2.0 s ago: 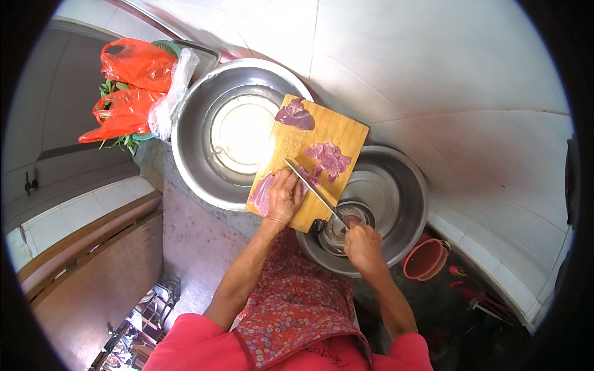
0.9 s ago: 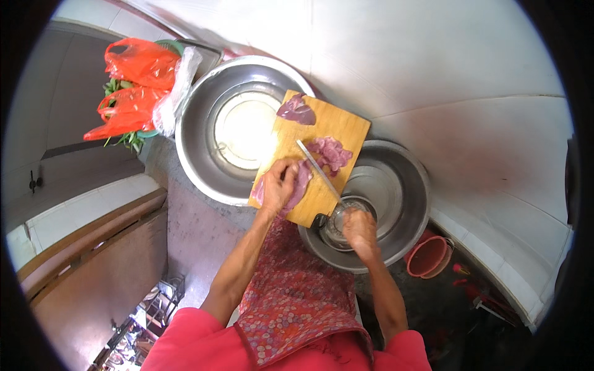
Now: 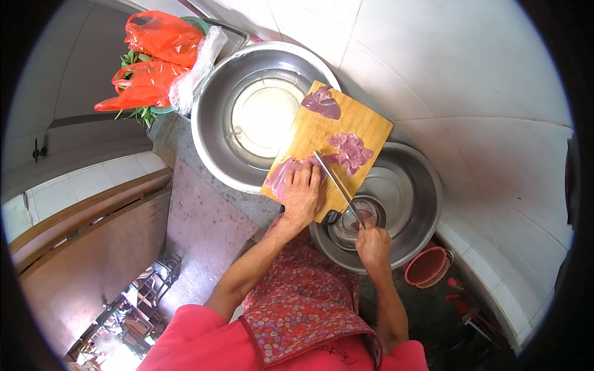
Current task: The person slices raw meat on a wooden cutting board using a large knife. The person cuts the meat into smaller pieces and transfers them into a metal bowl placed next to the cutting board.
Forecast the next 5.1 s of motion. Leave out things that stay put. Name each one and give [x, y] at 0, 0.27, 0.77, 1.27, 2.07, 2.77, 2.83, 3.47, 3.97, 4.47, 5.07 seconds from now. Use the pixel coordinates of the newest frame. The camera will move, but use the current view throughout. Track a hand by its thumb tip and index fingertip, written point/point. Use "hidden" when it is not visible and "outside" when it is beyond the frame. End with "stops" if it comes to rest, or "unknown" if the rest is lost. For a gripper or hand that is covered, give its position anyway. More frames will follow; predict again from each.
large steel cleaver: [339, 187] [330, 176] [342, 173] [351, 177] [334, 195] [329, 177] [329, 178] [347, 178] [331, 191] [330, 190] [320, 171]
left hand: [322, 190]/[317, 162] [320, 183]/[312, 160] [301, 168]/[304, 152] [329, 185]/[324, 164] [321, 176]/[324, 161] [321, 170]/[323, 159] [321, 170]/[323, 159] [319, 172]/[318, 159] [319, 171]/[321, 158] stops
right hand: [362, 230]/[362, 227] [351, 222]/[354, 216] [355, 215]/[357, 216] [363, 222]/[364, 225] [350, 246]/[354, 238] [348, 227]/[348, 226] [349, 230]/[349, 230] [360, 221]/[361, 225] [349, 241]/[352, 241] [345, 239]/[348, 238] [333, 219]/[336, 217]

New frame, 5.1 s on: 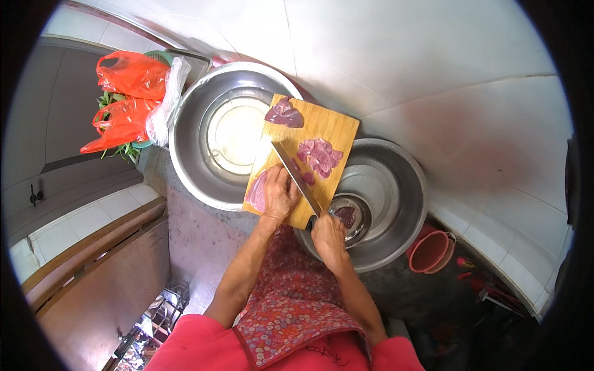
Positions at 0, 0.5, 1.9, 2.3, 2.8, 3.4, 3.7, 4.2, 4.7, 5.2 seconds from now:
large steel cleaver: [298, 180] [308, 196] [318, 189] [310, 197] [304, 189] [296, 181] [317, 177] [301, 189] [297, 185] [303, 182]
left hand: [294, 177]/[293, 168] [296, 184]/[294, 172] [294, 180]/[292, 172] [298, 183]/[295, 175] [299, 183]/[295, 173] [296, 183]/[292, 174] [296, 188]/[293, 179] [300, 189]/[297, 180] [299, 186]/[294, 177] [296, 187]/[292, 180]
right hand: [318, 224]/[321, 222] [338, 235]/[342, 235] [345, 227]/[347, 227] [343, 235]/[344, 233] [334, 231]/[336, 227] [324, 218]/[327, 217] [346, 221]/[350, 218] [334, 227]/[335, 224] [330, 224]/[330, 219] [335, 216]/[337, 215]

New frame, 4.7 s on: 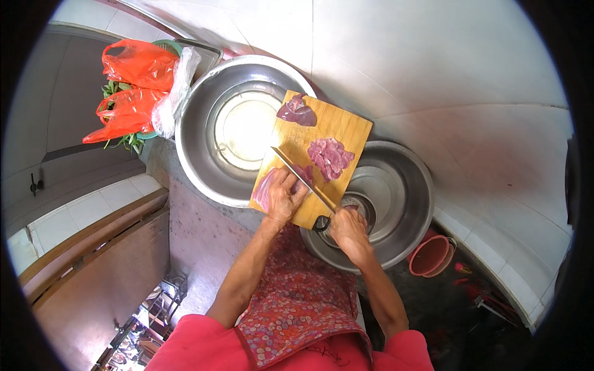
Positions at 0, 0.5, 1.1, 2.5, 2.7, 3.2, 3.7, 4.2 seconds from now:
large steel cleaver: [304, 182] [310, 180] [313, 195] [310, 196] [306, 190] [315, 202] [311, 187] [326, 166]
slab of pink raw meat: [271, 189] [270, 191] [270, 191] [277, 192] [275, 193] [276, 193] [272, 199] [268, 203]
right hand: [335, 224]/[336, 218] [341, 215]/[343, 214] [342, 235]/[344, 232] [333, 240]/[336, 240] [330, 237]/[333, 236] [330, 244]/[333, 241] [330, 232]/[334, 229] [349, 216]/[352, 215]

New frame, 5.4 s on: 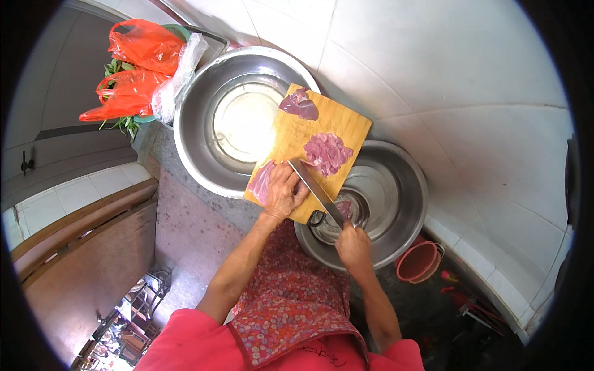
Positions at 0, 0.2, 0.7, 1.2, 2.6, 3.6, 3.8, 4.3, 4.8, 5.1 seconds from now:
large steel cleaver: [317, 192] [304, 178] [344, 197] [335, 184] [314, 196] [317, 194] [315, 190] [306, 180] [326, 177] [317, 193]
slab of pink raw meat: [268, 183] [271, 185] [285, 184] [285, 184] [270, 180] [268, 177] [268, 177] [270, 177] [275, 180] [270, 181]
small scrap of meat: hidden hidden [304, 154] [293, 147] [291, 138] stops
left hand: [304, 183]/[302, 169] [303, 183]/[300, 173] [313, 166]/[311, 155] [287, 149]/[293, 143] [296, 181]/[295, 171] stops
right hand: [340, 232]/[343, 231] [329, 224]/[332, 222] [361, 238]/[362, 240] [350, 227]/[352, 230] [346, 236]/[351, 235] [354, 231]/[356, 230] [351, 228]/[353, 228] [339, 222]/[341, 218] [353, 221]/[355, 221] [352, 230]/[354, 229]

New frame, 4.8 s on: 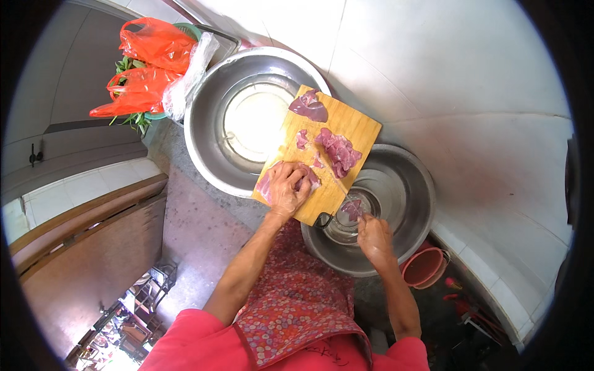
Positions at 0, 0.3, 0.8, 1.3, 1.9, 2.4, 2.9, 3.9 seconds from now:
large steel cleaver: [335, 179] [325, 195] [321, 189] [345, 173] [322, 201] [311, 188] [338, 170] [322, 202]
left hand: [306, 178]/[304, 172] [307, 182]/[305, 175] [309, 181]/[306, 174] [307, 179]/[304, 171] [312, 191]/[311, 183] stops
right hand: [360, 225]/[362, 225] [358, 234]/[360, 233] [352, 226]/[354, 224] [363, 221]/[366, 220] [347, 242]/[349, 242] [336, 234]/[338, 229] [361, 220]/[363, 218] [338, 242]/[337, 242]

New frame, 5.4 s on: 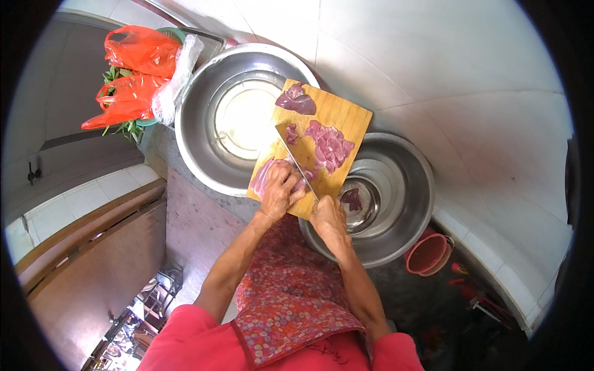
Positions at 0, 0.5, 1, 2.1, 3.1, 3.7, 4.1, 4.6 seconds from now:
large steel cleaver: [297, 164] [330, 157] [348, 162] [328, 196] [320, 192] [320, 185] [294, 165] [336, 175]
small scrap of meat: [291, 134] [291, 134] [293, 136] [302, 158] [294, 144] [299, 139] stops
left hand: [303, 188]/[302, 174] [303, 190]/[294, 172] [310, 164]/[304, 149] [307, 173]/[301, 151] [297, 136]/[298, 133] [295, 185]/[289, 165] [302, 194]/[298, 164] [314, 166]/[299, 136]
right hand: [317, 211]/[319, 214] [349, 202]/[352, 206] [356, 207]/[358, 213] [348, 235]/[349, 239] [351, 230]/[354, 222] [352, 224]/[355, 219] [326, 207]/[329, 203] [358, 222]/[359, 221]

